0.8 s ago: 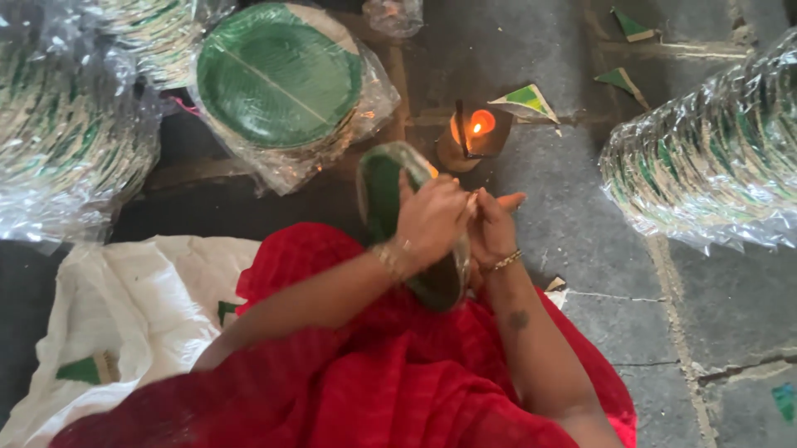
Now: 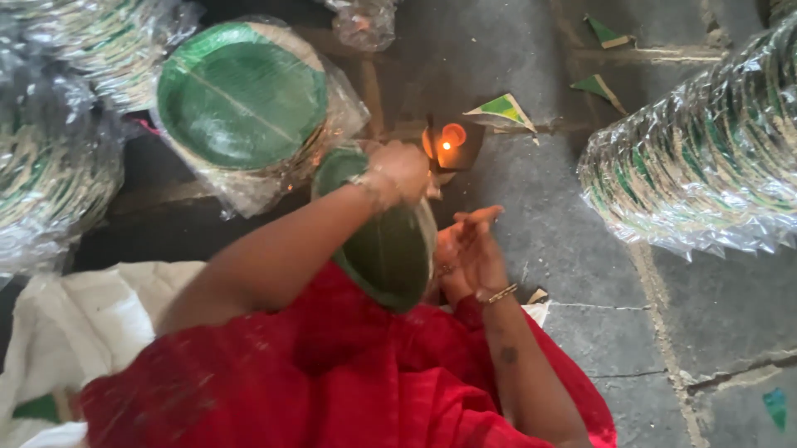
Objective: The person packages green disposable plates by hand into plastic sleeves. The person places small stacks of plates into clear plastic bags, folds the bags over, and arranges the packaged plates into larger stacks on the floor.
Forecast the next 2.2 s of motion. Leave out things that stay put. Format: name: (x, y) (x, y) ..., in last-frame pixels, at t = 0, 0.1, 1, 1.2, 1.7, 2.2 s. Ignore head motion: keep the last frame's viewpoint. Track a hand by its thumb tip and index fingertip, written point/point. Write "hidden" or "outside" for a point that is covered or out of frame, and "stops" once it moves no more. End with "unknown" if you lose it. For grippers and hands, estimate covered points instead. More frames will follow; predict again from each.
stack of green plates wrapped in clear plastic: (375, 230) (378, 241) (626, 208) (720, 235) (608, 332) (633, 337)
stack of green plates in a loose clear bag: (243, 96) (243, 96) (243, 96) (243, 96) (210, 125) (294, 123)
left hand: (420, 193)/(412, 184) (409, 208)/(403, 207) (532, 183)/(527, 139) (519, 204)/(525, 144) (339, 131)/(336, 126) (267, 60)/(275, 62)
right hand: (487, 226)/(466, 218) (482, 210)/(461, 198) (540, 308)/(531, 269) (640, 319)/(636, 294) (552, 379)/(562, 333) (437, 315)/(451, 255)

